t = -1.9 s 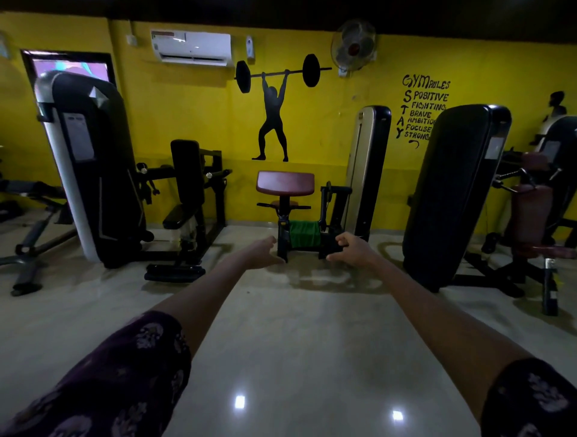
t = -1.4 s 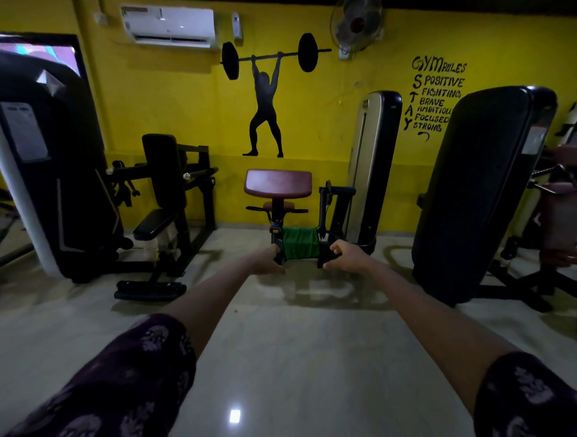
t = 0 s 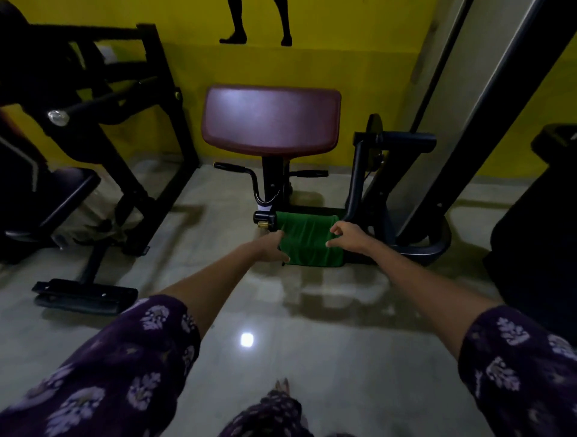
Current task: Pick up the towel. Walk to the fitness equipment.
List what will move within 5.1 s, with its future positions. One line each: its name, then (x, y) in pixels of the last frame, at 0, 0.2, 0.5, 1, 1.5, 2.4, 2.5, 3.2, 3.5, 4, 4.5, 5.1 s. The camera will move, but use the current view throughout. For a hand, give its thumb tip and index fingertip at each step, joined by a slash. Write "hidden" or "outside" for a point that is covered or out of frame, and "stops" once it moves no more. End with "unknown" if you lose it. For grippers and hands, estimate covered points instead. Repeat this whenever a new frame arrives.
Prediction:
green and black towel: (309, 239) (309, 239) (309, 239) (308, 239) (309, 241) (331, 228) (343, 235) (476, 327) outside outside hidden hidden
left hand: (288, 257)/(282, 238) (291, 241)/(286, 225) (293, 224)/(286, 213) (294, 225)/(287, 217) (293, 225)/(287, 217) (301, 200)/(303, 186) (311, 200)/(315, 187) (450, 255)/(469, 239) (571, 321)/outside outside unknown
right hand: (324, 244)/(332, 232) (321, 232)/(326, 225) (320, 221)/(324, 218) (312, 223)/(308, 214) (307, 215)/(303, 214) (337, 197)/(337, 201) (350, 199)/(349, 202) (522, 289)/(514, 294) outside outside unknown

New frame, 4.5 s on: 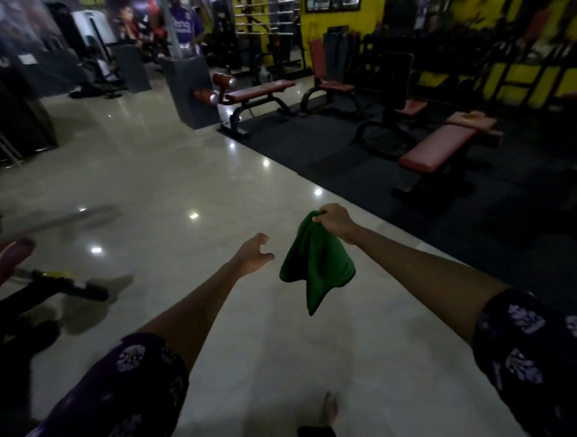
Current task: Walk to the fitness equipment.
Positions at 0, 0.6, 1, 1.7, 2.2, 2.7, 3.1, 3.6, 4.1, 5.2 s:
green and black towel: (316, 259) (357, 165) (355, 124) (360, 91) (358, 80) (356, 66) (353, 61) (340, 55) (337, 51) (336, 43)
left hand: (273, 256)/(265, 241) (323, 159)/(319, 152) (332, 116)/(329, 111) (344, 86)/(342, 83) (345, 73)/(343, 71) (345, 64)/(343, 62) (340, 58)/(338, 56) (330, 53)/(327, 52) (329, 49)/(326, 48) (334, 46)/(332, 45)
right hand: (313, 221)/(320, 226) (356, 139)/(358, 143) (358, 102)/(359, 105) (361, 75)/(361, 78) (359, 64)/(361, 66) (358, 52)/(358, 54) (351, 50)/(352, 52) (340, 45)/(341, 48) (338, 41)/(339, 42) (338, 36)/(338, 37)

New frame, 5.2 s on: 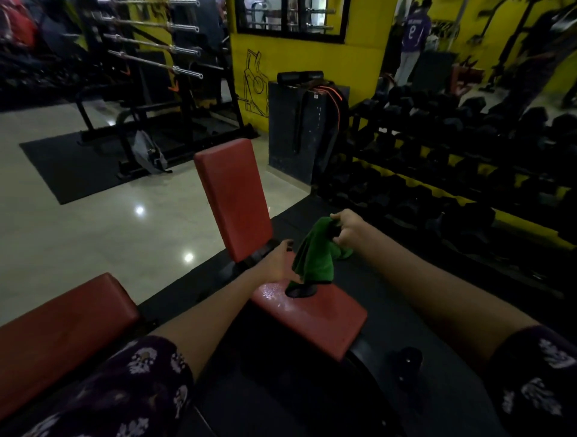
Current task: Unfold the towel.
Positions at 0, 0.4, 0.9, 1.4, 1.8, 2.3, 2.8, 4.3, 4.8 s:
green and black towel: (317, 256) (323, 232) (329, 239) (328, 243) (335, 243) (339, 239) (310, 245) (321, 243) (328, 243)
left hand: (308, 284)/(291, 244) (301, 230)/(311, 223) (324, 214)/(312, 211) (305, 211)/(306, 206) (303, 213)/(307, 209) (346, 224)/(336, 218) (310, 199)/(323, 205) (278, 212)/(282, 208) (325, 203)/(327, 189)
right hand: (329, 220)/(327, 220) (334, 193)/(330, 197) (332, 213)/(333, 210) (352, 212)/(353, 209) (372, 200)/(359, 187) (360, 191)/(354, 185) (335, 227)/(335, 210) (354, 211)/(355, 205) (331, 204)/(348, 179)

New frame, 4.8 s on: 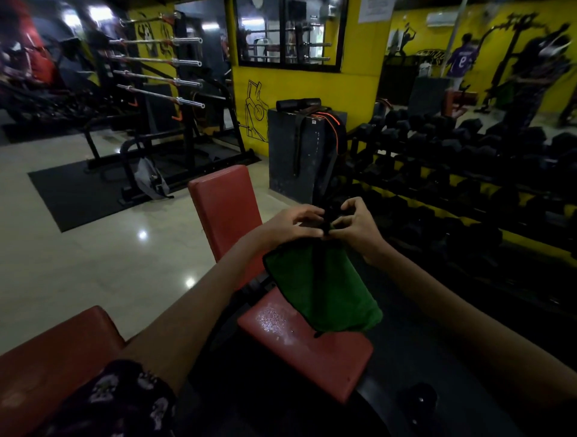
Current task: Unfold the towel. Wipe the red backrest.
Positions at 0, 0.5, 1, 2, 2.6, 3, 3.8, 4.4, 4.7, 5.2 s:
green and black towel: (323, 281) (336, 268) (322, 291) (315, 269) (308, 291) (271, 276) (246, 232) (228, 186) (224, 187) (229, 182)
left hand: (318, 237)/(320, 221) (339, 197)/(337, 194) (304, 229)/(312, 234) (282, 248)/(286, 242) (301, 267)/(300, 244) (278, 236)/(268, 237) (222, 211)/(220, 217) (208, 183)/(199, 173) (205, 182)/(203, 177) (202, 179)/(204, 176)
right hand: (324, 237)/(342, 211) (352, 276)/(360, 278) (336, 263)/(333, 256) (349, 266)/(347, 261) (311, 257)/(303, 214) (296, 281)/(294, 260) (242, 221)/(243, 220) (223, 170)/(222, 162) (208, 173)/(214, 169) (212, 171)/(218, 170)

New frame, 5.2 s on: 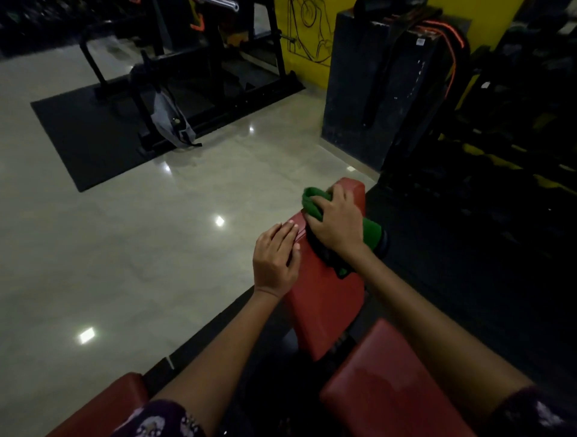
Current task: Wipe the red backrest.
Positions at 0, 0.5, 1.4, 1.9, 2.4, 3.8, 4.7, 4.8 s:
green and black towel: (341, 232) (342, 239) (316, 293) (317, 288) (333, 265) (342, 269) (317, 297) (320, 297)
left hand: (294, 237)/(294, 223) (297, 231)/(292, 230) (312, 226)/(306, 219) (318, 224)/(324, 205) (316, 218)/(325, 204) (318, 218)/(325, 206) (319, 217)/(324, 203) (321, 221)/(324, 202)
right hand: (308, 208)/(315, 199) (317, 214)/(325, 197) (284, 283)/(302, 263) (326, 274)/(334, 275) (346, 239)/(357, 236) (340, 252)/(357, 246) (300, 285)/(322, 272) (311, 284)/(330, 274)

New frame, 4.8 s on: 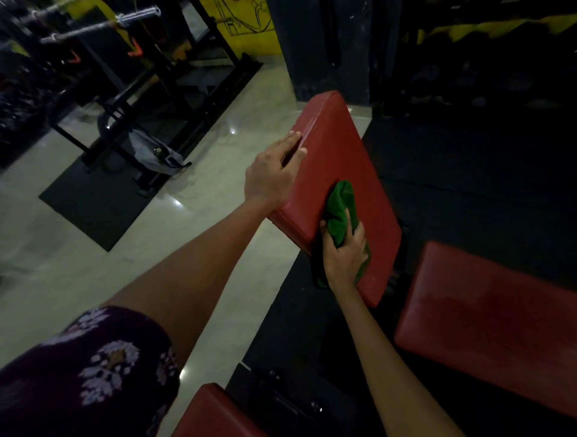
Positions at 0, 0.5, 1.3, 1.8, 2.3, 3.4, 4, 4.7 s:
green and black towel: (341, 232) (351, 267) (336, 243) (353, 237) (368, 216) (390, 241) (380, 270) (378, 300)
left hand: (302, 145)/(299, 126) (309, 164)/(309, 148) (307, 163)/(305, 146) (334, 183)/(321, 135) (343, 177)/(323, 135) stops
right hand: (324, 220)/(343, 206) (347, 247)/(360, 242) (332, 227)/(347, 211) (348, 223)/(359, 205) (360, 188)/(368, 177) (387, 223)/(394, 220) (379, 256)/(390, 252) (374, 283)/(384, 277)

